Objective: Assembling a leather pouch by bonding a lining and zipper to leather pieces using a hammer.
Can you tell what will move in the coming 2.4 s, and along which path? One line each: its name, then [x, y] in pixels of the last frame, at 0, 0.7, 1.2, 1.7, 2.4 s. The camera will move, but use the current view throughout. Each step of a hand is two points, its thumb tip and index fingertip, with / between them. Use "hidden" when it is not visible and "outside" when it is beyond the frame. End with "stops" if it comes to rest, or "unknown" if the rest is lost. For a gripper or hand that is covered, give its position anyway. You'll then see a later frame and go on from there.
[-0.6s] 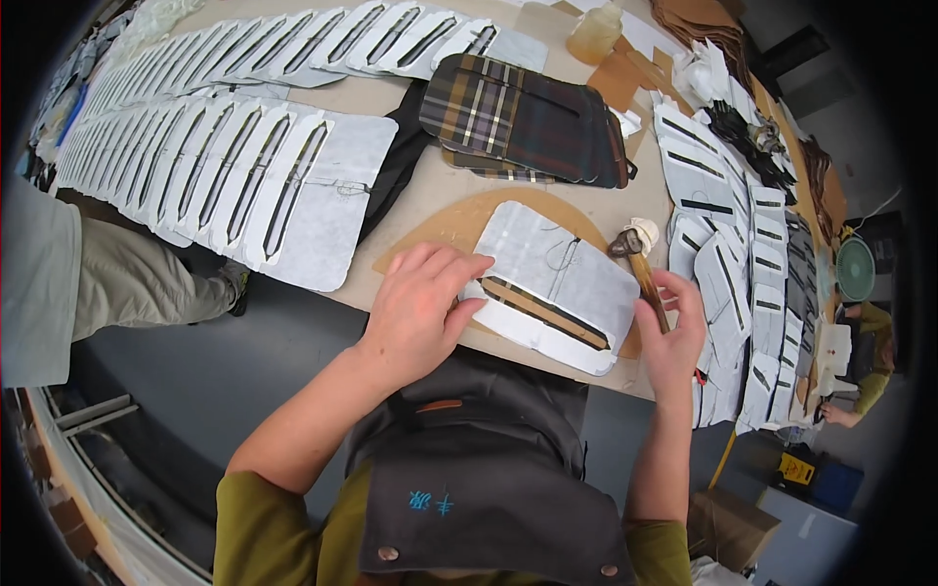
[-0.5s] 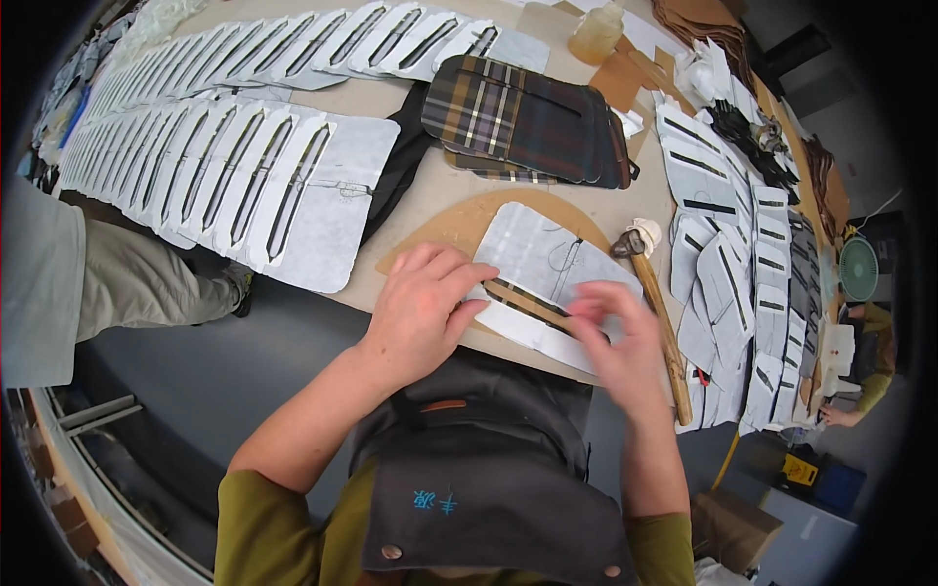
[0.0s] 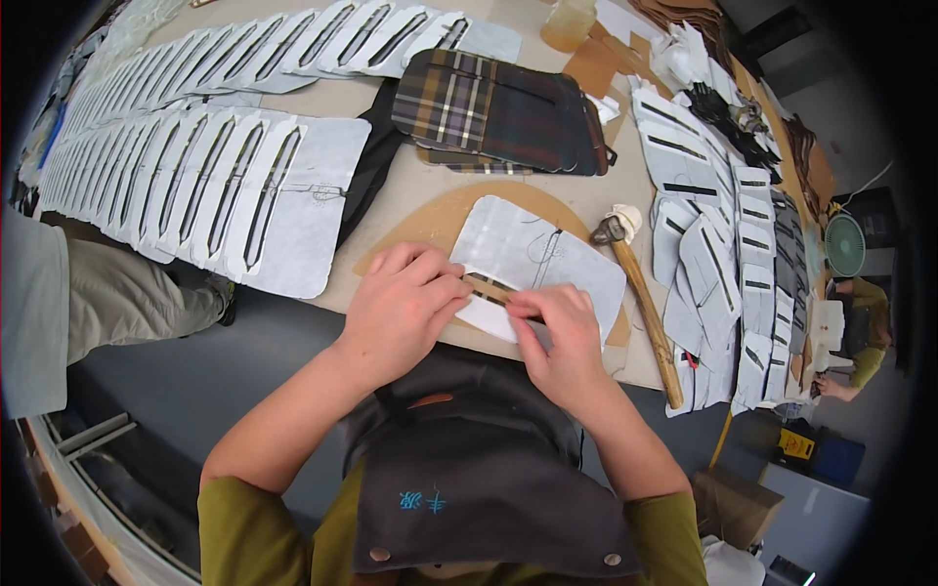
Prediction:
slotted plaid pouch panel with white backing: [536, 274] [535, 263] [544, 245] [556, 269] [545, 290]
left hand: [455, 308]/[462, 291] [464, 192]/[477, 202] [482, 176]/[486, 197] [483, 210]/[472, 210] [480, 221]/[499, 229]
right hand: [518, 325]/[514, 301] [618, 270]/[623, 248] [632, 254]/[640, 229] [641, 266]/[655, 242] [623, 279]/[626, 279]

